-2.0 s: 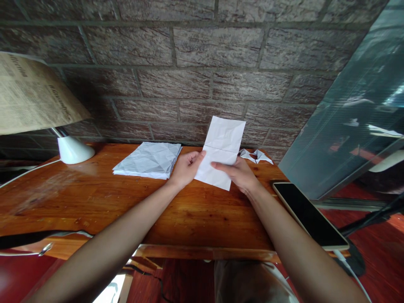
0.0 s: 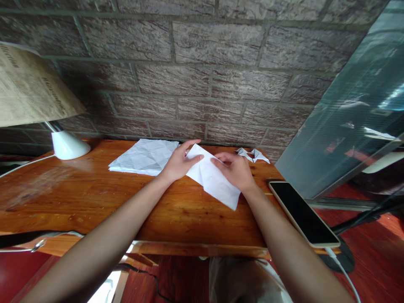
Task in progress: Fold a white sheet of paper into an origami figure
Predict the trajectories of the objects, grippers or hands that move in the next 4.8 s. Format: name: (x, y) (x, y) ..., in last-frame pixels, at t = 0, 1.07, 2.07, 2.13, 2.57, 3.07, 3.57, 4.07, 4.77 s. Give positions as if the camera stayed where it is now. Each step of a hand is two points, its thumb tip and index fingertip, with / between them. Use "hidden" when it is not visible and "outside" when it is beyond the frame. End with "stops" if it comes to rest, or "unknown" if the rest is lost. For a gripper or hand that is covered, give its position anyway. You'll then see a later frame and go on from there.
creased white paper sheet: (213, 178) (213, 164) (208, 162) (209, 162) (213, 166) (212, 171) (209, 170) (206, 167) (204, 164)
left hand: (206, 158)/(203, 144) (206, 155)/(195, 139) (209, 154)/(207, 153) (208, 155)/(207, 153) (212, 157)/(210, 157) (212, 158)/(211, 158) (209, 152)/(209, 154) (205, 149)/(205, 151) (205, 151)/(204, 149)
right hand: (213, 157)/(214, 156) (220, 149)/(220, 151) (217, 150)/(219, 152) (216, 152)/(217, 153) (213, 157)/(215, 151) (211, 157)/(213, 154) (209, 159)/(210, 154) (211, 160)/(211, 154) (214, 156)/(212, 151)

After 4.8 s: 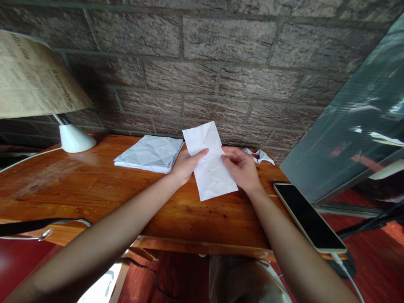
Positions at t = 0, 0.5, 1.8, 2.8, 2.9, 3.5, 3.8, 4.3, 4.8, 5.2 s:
creased white paper sheet: (210, 162) (213, 168) (210, 170) (219, 168) (221, 168) (230, 161) (226, 172) (216, 168) (210, 175) (202, 185)
left hand: (211, 149)/(209, 147) (216, 153)/(215, 150) (212, 147)/(213, 149) (213, 150)/(214, 149) (214, 151)/(216, 149) (220, 157)/(219, 150) (219, 158)/(215, 143) (214, 150)/(207, 138) (211, 146)/(212, 153) (207, 144)/(204, 149)
right hand: (220, 155)/(218, 150) (216, 157)/(215, 153) (215, 160)/(211, 154) (224, 150)/(224, 153) (224, 149)/(224, 152) (223, 152)/(218, 153) (228, 150)/(227, 151) (229, 145)/(225, 144) (223, 150)/(219, 148) (216, 159)/(212, 156)

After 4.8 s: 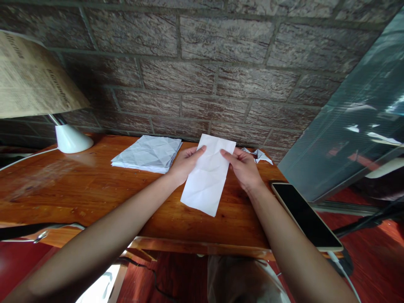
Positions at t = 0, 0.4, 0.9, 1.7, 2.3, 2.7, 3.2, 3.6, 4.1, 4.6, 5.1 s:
creased white paper sheet: (208, 175) (200, 185) (201, 185) (210, 167) (204, 165) (209, 159) (205, 168) (212, 176) (215, 180) (220, 186) (209, 179)
left hand: (209, 146)/(210, 153) (205, 144)/(202, 149) (209, 149)/(207, 148) (207, 146)/(200, 137) (205, 145)/(211, 150) (208, 143)/(209, 140) (207, 146)/(206, 146) (213, 154)/(215, 155) (215, 165)/(224, 160) (217, 158)/(220, 156) (209, 149)/(209, 151)
right hand: (221, 150)/(217, 148) (214, 159)/(210, 156) (221, 151)/(220, 151) (222, 149)/(223, 152) (217, 152)/(221, 142) (211, 157)/(209, 156) (213, 156)/(212, 166) (220, 150)/(217, 157) (223, 148)/(220, 153) (220, 156)/(231, 149) (215, 154)/(214, 158)

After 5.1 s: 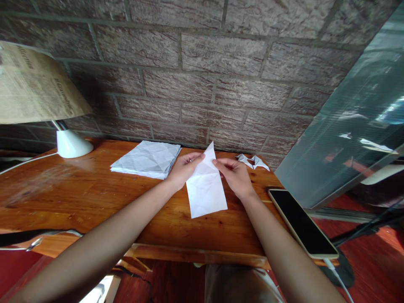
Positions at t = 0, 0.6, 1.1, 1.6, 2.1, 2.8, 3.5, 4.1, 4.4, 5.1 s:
creased white paper sheet: (206, 185) (203, 196) (209, 195) (212, 197) (211, 194) (210, 195) (210, 194) (210, 197) (211, 193) (213, 187)
left hand: (207, 156)/(207, 157) (207, 152)/(208, 155) (198, 146)/(203, 151) (200, 150)/(201, 150) (198, 148)/(201, 148) (195, 145)/(202, 147) (196, 148)/(202, 149) (198, 147)/(200, 151) (204, 152)/(205, 155) (213, 165)/(213, 169)
right hand: (212, 161)/(212, 164) (205, 170)/(205, 173) (205, 169)/(205, 172) (206, 169)/(205, 170) (206, 169)/(206, 171) (206, 168)/(206, 171) (206, 168)/(206, 171) (205, 169)/(205, 172) (208, 166)/(209, 169) (213, 161)/(215, 164)

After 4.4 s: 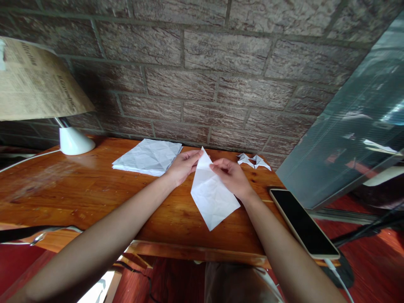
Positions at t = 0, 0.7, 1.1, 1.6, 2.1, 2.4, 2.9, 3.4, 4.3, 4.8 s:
creased white paper sheet: (213, 192) (214, 186) (219, 178) (216, 172) (219, 171) (219, 171) (221, 170) (210, 165) (210, 167) (210, 168)
left hand: (207, 151)/(207, 154) (215, 164)/(214, 168) (217, 169)/(212, 172) (213, 159)/(213, 161) (215, 163)/(214, 159) (215, 164)/(214, 159) (214, 162)/(215, 163) (205, 153)/(203, 150) (206, 152)/(203, 146) (207, 152)/(205, 151)
right hand: (209, 165)/(211, 168) (216, 160)/(217, 163) (224, 153)/(224, 157) (226, 152)/(227, 155) (228, 151)/(229, 154) (227, 151)/(228, 154) (229, 150)/(231, 153) (226, 153)/(229, 155) (222, 155)/(222, 160) (221, 155)/(224, 155)

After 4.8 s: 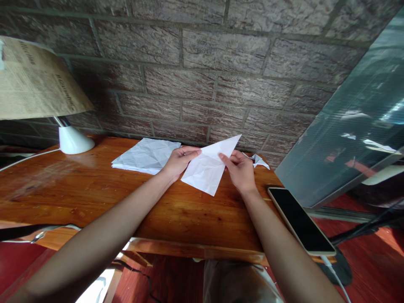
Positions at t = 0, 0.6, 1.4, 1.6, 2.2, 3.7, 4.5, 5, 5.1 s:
creased white paper sheet: (208, 167) (208, 167) (209, 172) (211, 171) (218, 171) (206, 152) (207, 148) (203, 150) (203, 150)
left hand: (206, 151)/(203, 150) (204, 150)/(204, 152) (208, 154)/(210, 158) (203, 147)/(206, 159) (208, 155)/(210, 158) (199, 152)/(197, 147) (198, 153)/(197, 146) (196, 144)/(194, 148) (200, 147)/(196, 145)
right hand: (220, 153)/(223, 153) (219, 154)/(221, 155) (216, 157)/(215, 160) (219, 154)/(217, 158) (221, 154)/(220, 156) (209, 175)/(202, 158) (212, 167)/(205, 161) stops

